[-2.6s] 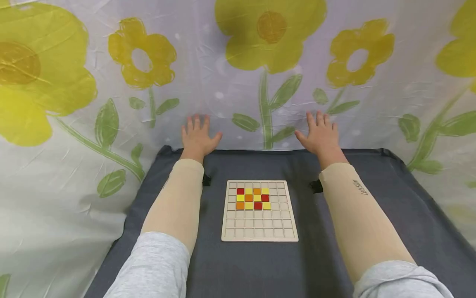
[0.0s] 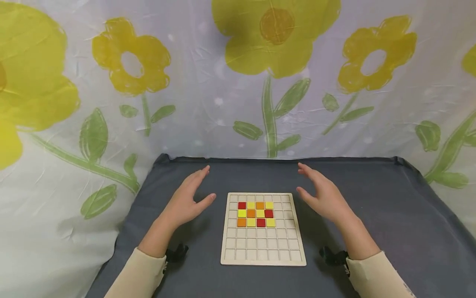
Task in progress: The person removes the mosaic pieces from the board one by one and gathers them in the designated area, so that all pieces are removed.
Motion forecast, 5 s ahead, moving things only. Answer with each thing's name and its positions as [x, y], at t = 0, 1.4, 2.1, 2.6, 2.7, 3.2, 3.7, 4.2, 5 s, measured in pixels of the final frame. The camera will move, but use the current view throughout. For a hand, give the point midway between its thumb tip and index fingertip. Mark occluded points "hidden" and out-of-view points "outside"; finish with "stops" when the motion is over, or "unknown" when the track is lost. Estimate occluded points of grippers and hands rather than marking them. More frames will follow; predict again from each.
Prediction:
yellow square mosaic tile: [271, 223] [271, 223] [270, 223] [270, 223] [270, 222] [274, 218] [285, 203] [297, 194] [307, 194]

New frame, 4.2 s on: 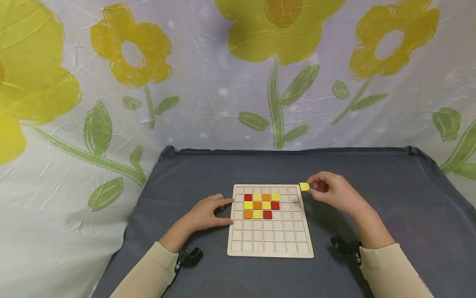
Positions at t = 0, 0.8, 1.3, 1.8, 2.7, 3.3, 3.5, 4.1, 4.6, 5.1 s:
yellow square mosaic tile: [304, 186] [315, 186] [312, 194] stops
right hand: [302, 188] [312, 187] [308, 194] [306, 197] [307, 192] [298, 186] [292, 187] [274, 199] [264, 212] [264, 214]

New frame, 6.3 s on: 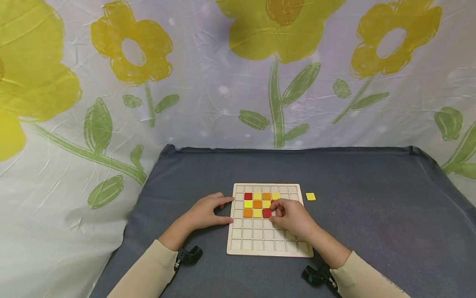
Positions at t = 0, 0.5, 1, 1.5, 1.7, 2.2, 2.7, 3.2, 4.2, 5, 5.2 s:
red square mosaic tile: [266, 213] [267, 213] [266, 211] [272, 203] [275, 198] [285, 189] [299, 180] [317, 174] [329, 177] [326, 190] [326, 193]
right hand: [264, 214] [264, 214] [264, 212] [270, 205] [274, 200] [284, 192] [297, 183] [314, 177] [326, 180] [324, 191] [323, 192]

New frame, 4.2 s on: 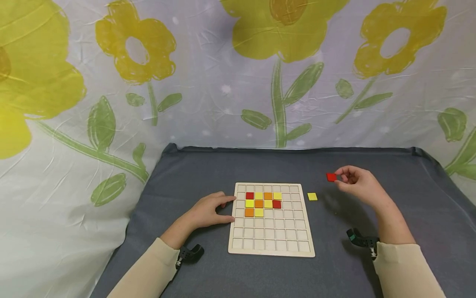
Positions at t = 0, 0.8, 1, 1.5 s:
red square mosaic tile: [331, 177] [328, 190] [328, 193] [325, 196]
right hand: [328, 180] [326, 191] [324, 192] [322, 195]

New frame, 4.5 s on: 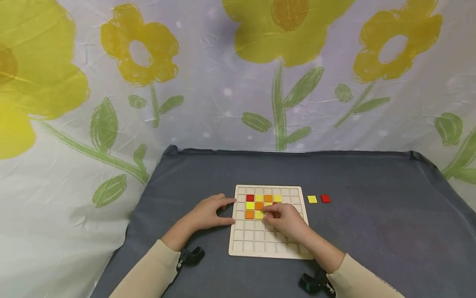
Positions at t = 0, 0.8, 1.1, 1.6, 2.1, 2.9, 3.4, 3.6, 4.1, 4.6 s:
yellow square mosaic tile: [259, 214] [259, 214] [259, 215] [259, 214] [259, 215] [259, 215] [259, 214] [261, 211] [277, 196] [297, 181]
right hand: [257, 214] [256, 216] [256, 216] [255, 216] [255, 215] [252, 216] [254, 214] [257, 211] [272, 196] [292, 181]

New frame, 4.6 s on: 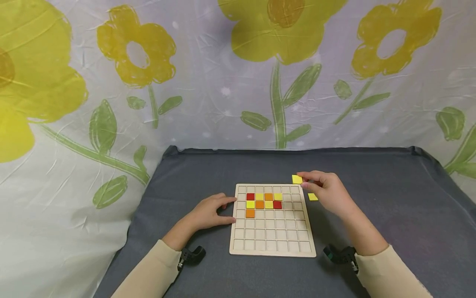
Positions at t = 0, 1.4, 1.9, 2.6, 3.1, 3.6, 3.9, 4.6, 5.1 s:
yellow square mosaic tile: [297, 179] [340, 180] [342, 191] stops
right hand: [292, 179] [333, 179] [335, 190] [335, 193] [330, 186] [307, 181] [288, 186] [255, 198] [247, 207]

